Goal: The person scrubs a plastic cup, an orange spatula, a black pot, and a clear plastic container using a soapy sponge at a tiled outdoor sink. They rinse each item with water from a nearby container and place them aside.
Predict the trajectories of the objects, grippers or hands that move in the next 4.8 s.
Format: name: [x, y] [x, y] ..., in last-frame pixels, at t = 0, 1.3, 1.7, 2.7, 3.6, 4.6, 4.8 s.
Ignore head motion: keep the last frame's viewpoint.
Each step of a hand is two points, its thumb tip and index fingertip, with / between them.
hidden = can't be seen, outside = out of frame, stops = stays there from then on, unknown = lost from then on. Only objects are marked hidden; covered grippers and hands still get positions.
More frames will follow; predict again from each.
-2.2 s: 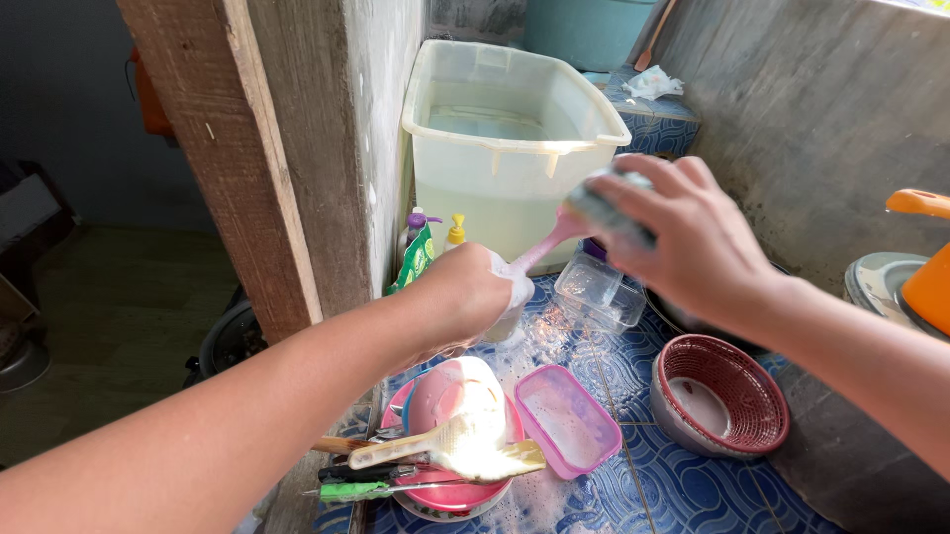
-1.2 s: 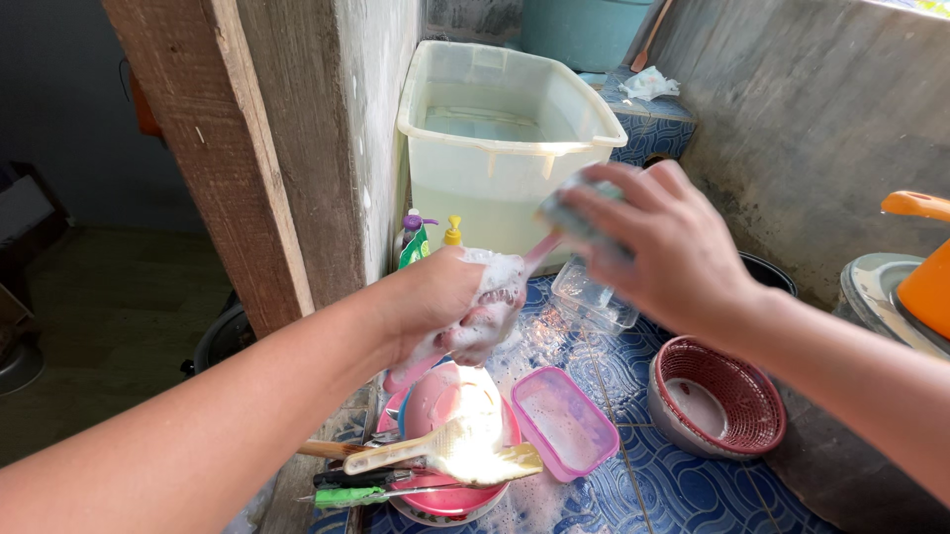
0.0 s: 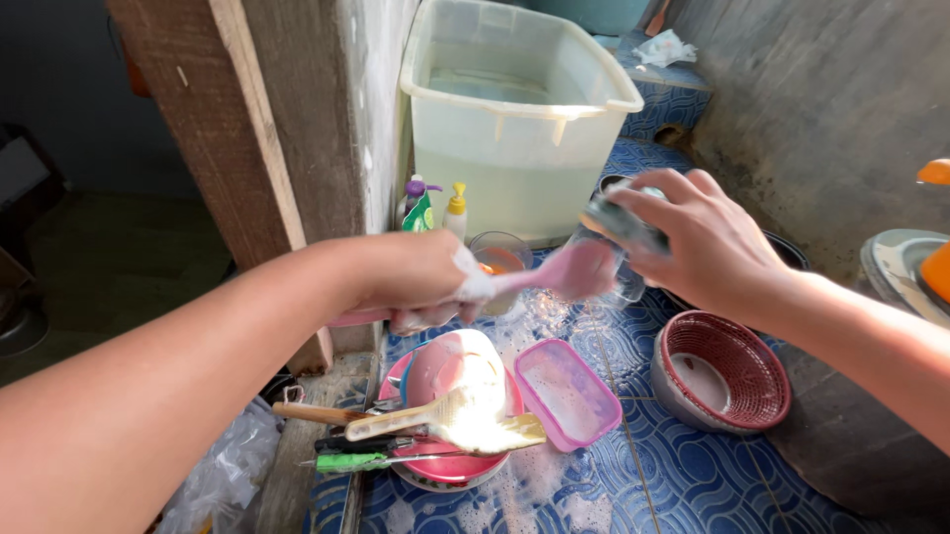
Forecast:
pink spatula: [490, 286] [449, 407] [434, 408] stops
green and yellow sponge: [623, 225] [566, 395] [566, 395] [566, 395] [539, 387] [618, 212] [600, 220]
orange spatula: [487, 268] [487, 268] [487, 268] [467, 264] [457, 296] [518, 274] [519, 279]
left hand: [480, 299]/[456, 320] [423, 380]/[420, 376] [418, 287]/[423, 275] [477, 264]/[479, 270] [475, 277]/[474, 284] [542, 268]/[550, 277] [566, 268]/[544, 271]
right hand: [629, 254]/[606, 196] [581, 359]/[577, 345] [532, 287]/[532, 305] [492, 329]/[481, 330] [549, 401]/[534, 373] [622, 230]/[600, 182] [617, 261]/[581, 207]

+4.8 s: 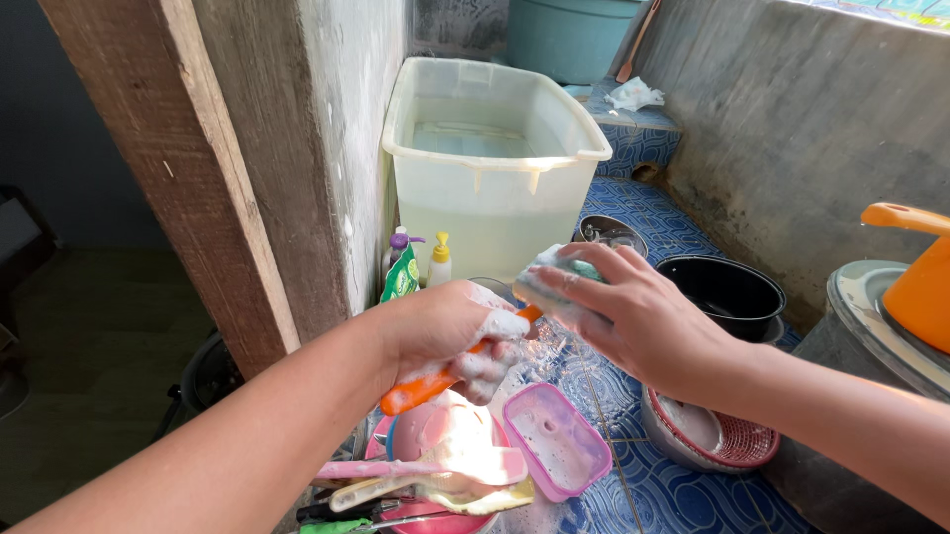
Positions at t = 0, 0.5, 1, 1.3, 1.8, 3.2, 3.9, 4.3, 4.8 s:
green and yellow sponge: [561, 285] [577, 265] [606, 255] [557, 266] [588, 253] [484, 306] [487, 309] [499, 311] [518, 292]
orange spatula: [493, 340] [504, 320] [504, 317] [492, 317] [500, 313] [488, 251] [490, 245] [509, 259] [491, 310]
left hand: [531, 333]/[511, 336] [528, 335]/[532, 339] [519, 345]/[499, 352] [509, 345]/[494, 352] [519, 337]/[500, 346] [451, 218]/[508, 266] [492, 242]/[532, 249] [481, 236]/[530, 258] [483, 242]/[505, 307]
right hand: [582, 320]/[544, 271] [594, 299]/[557, 250] [611, 270]/[587, 224] [585, 304]/[548, 260] [606, 287]/[571, 234] [523, 348]/[465, 293] [522, 358]/[456, 312] [540, 359]/[476, 329] [547, 342]/[501, 309]

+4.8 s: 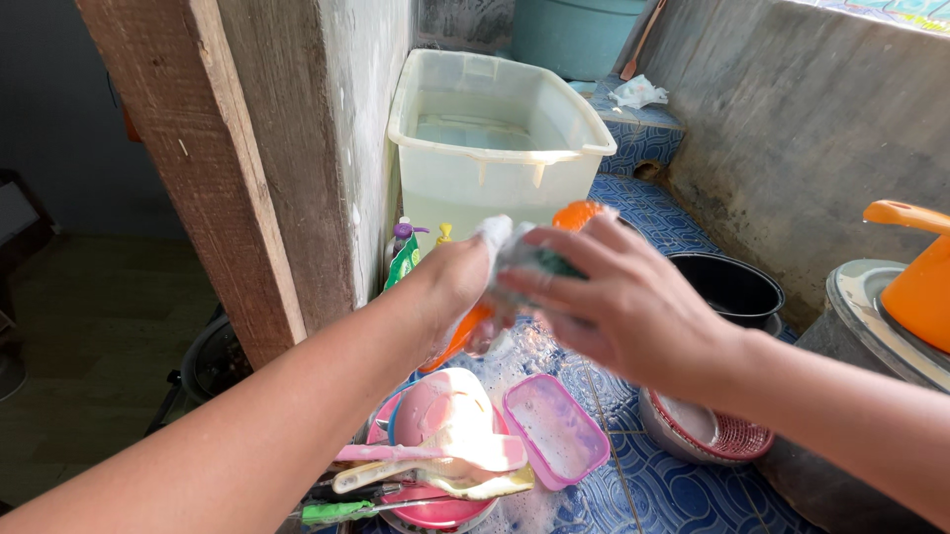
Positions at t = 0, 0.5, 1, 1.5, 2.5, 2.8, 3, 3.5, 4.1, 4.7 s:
green and yellow sponge: [534, 267] [558, 237] [552, 242] [563, 238] [619, 209] [564, 238] [624, 216] [615, 204] [591, 226] [558, 245]
orange spatula: [502, 289] [511, 268] [501, 276] [490, 274] [497, 276] [494, 280] [501, 278] [518, 297] [504, 295] [503, 298]
left hand: [498, 220]/[517, 285] [504, 285]/[494, 282] [482, 299]/[477, 294] [487, 288]/[472, 283] [495, 291]/[471, 295] [478, 301]/[471, 300] [465, 304]/[468, 304] [529, 301]/[516, 331] [522, 287]/[505, 329] [525, 304]/[499, 329]
right hand: [559, 319]/[516, 284] [576, 276]/[537, 234] [570, 284]/[535, 238] [582, 276]/[548, 229] [622, 235]/[594, 188] [586, 280]/[553, 235] [619, 239]/[597, 191] [613, 239]/[589, 183] [597, 270]/[568, 218] [582, 280]/[545, 238]

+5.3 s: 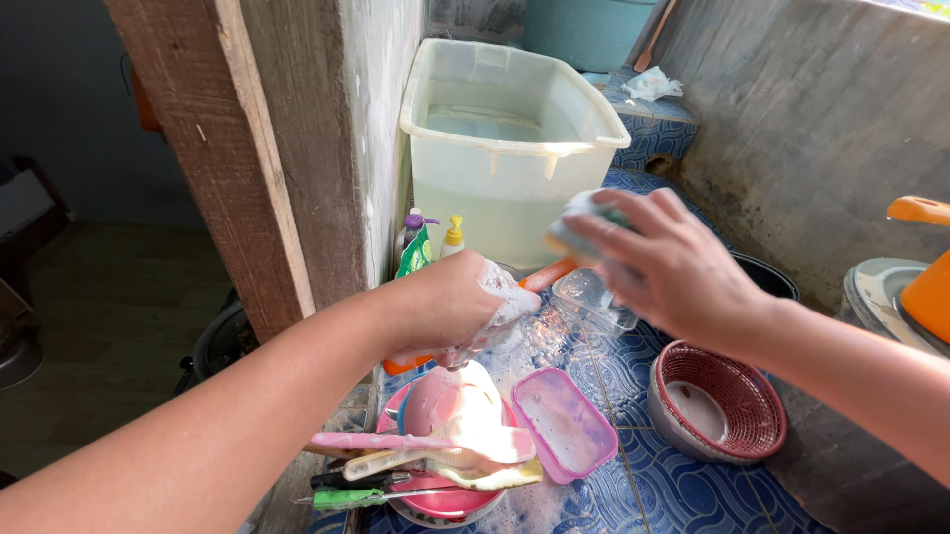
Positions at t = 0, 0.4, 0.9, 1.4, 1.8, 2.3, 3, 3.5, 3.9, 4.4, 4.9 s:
green and yellow sponge: [589, 230] [580, 231] [587, 222] [608, 216] [558, 240] [584, 218] [586, 219] [523, 266] [514, 271] [509, 289] [541, 265]
orange spatula: [514, 294] [509, 291] [510, 286] [518, 292] [517, 299] [525, 301] [524, 312] [505, 282] [496, 250] [501, 242] [507, 264]
left hand: [540, 304]/[501, 332] [532, 300]/[504, 323] [534, 299]/[505, 320] [539, 310]/[505, 325] [538, 321]/[516, 327] [554, 324]/[517, 340] [543, 264]/[543, 325] [469, 176]/[539, 277] [502, 226]/[538, 230] [498, 241]/[536, 250] [497, 264]/[505, 269]
right hand: [599, 267]/[565, 223] [603, 276]/[569, 229] [601, 266]/[566, 217] [616, 255]/[586, 202] [585, 289]/[549, 234] [589, 263]/[570, 196] [596, 252]/[577, 204] [550, 315]/[508, 255] [533, 327]/[479, 265] [538, 337]/[480, 296] [550, 308]/[513, 266]

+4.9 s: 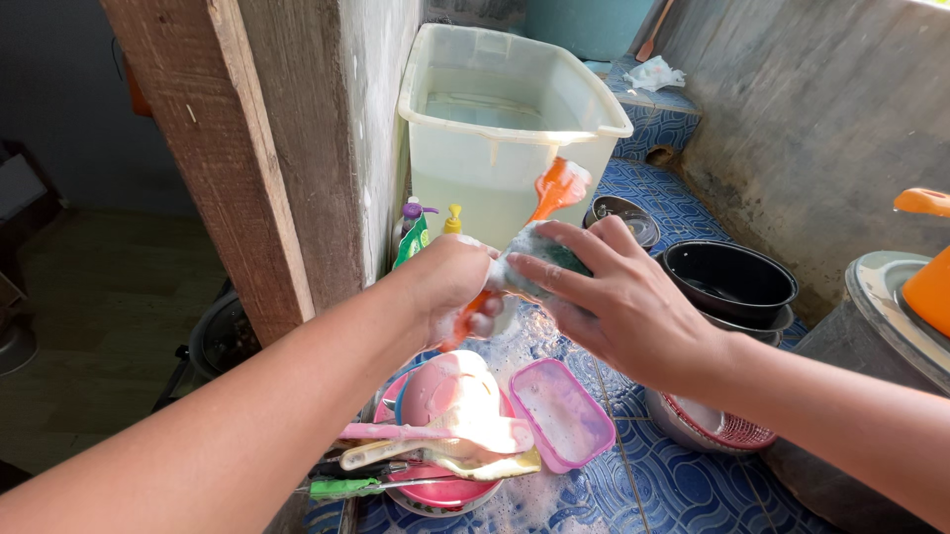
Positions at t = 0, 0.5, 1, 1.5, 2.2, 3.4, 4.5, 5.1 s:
green and yellow sponge: [543, 261] [538, 262] [562, 237] [597, 208] [600, 212] [537, 243] [681, 170] [627, 188]
orange spatula: [508, 260] [510, 300] [504, 284] [505, 271] [498, 263] [514, 284] [533, 262] [523, 284]
left hand: [498, 259]/[505, 265] [503, 314]/[505, 322] [501, 294]/[487, 305] [484, 288]/[478, 294] [466, 281]/[474, 279] [504, 292]/[496, 303] [531, 280]/[506, 306] [554, 284]/[495, 315]
right hand: [552, 305]/[515, 262] [552, 306]/[515, 270] [575, 282]/[541, 237] [613, 258]/[581, 208] [609, 247]/[578, 205] [552, 289]/[510, 242] [689, 177]/[676, 125] [628, 219]/[607, 160]

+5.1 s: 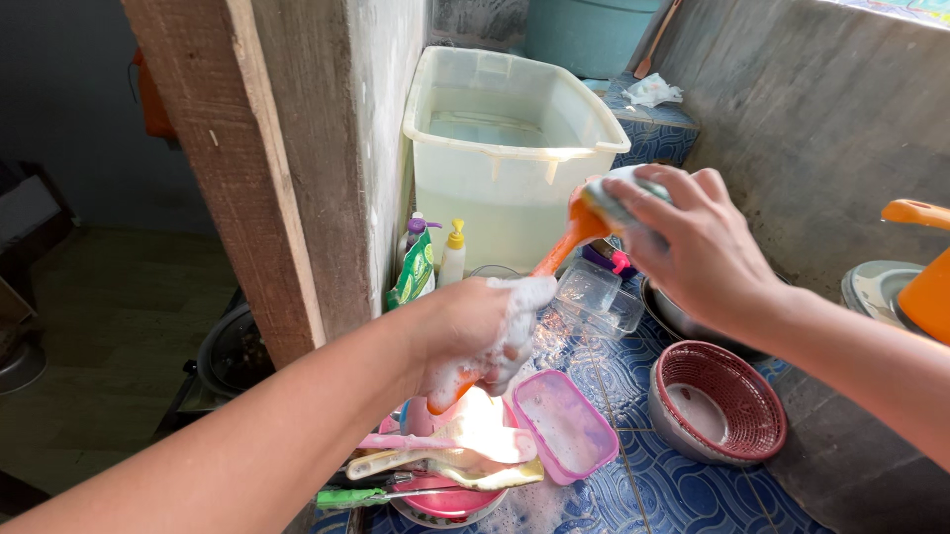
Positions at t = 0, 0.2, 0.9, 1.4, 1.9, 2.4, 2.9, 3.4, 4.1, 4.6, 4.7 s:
green and yellow sponge: [625, 200] [548, 261] [545, 259] [608, 212] [626, 207] [610, 212] [558, 247] [567, 236] [601, 216] [615, 218] [609, 222]
orange spatula: [527, 292] [511, 307] [521, 305] [532, 310] [529, 303] [517, 312] [514, 314] [512, 293] [521, 310] stops
left hand: [556, 292]/[500, 323] [539, 344]/[511, 344] [540, 310]/[515, 345] [551, 294]/[535, 337] [539, 300]/[530, 331] [542, 340]/[504, 357] [530, 331]/[507, 355] [474, 316]/[479, 319] [548, 304]/[544, 335] [543, 299]/[531, 331] [548, 304]/[526, 336]
right hand: [626, 229]/[605, 174] [569, 310]/[526, 266] [560, 297]/[514, 257] [616, 258]/[584, 207] [639, 227]/[610, 179] [625, 239]/[595, 195] [585, 296]/[548, 251] [590, 282]/[555, 241] [603, 253]/[580, 189] [616, 248]/[592, 188] [609, 253]/[590, 195]

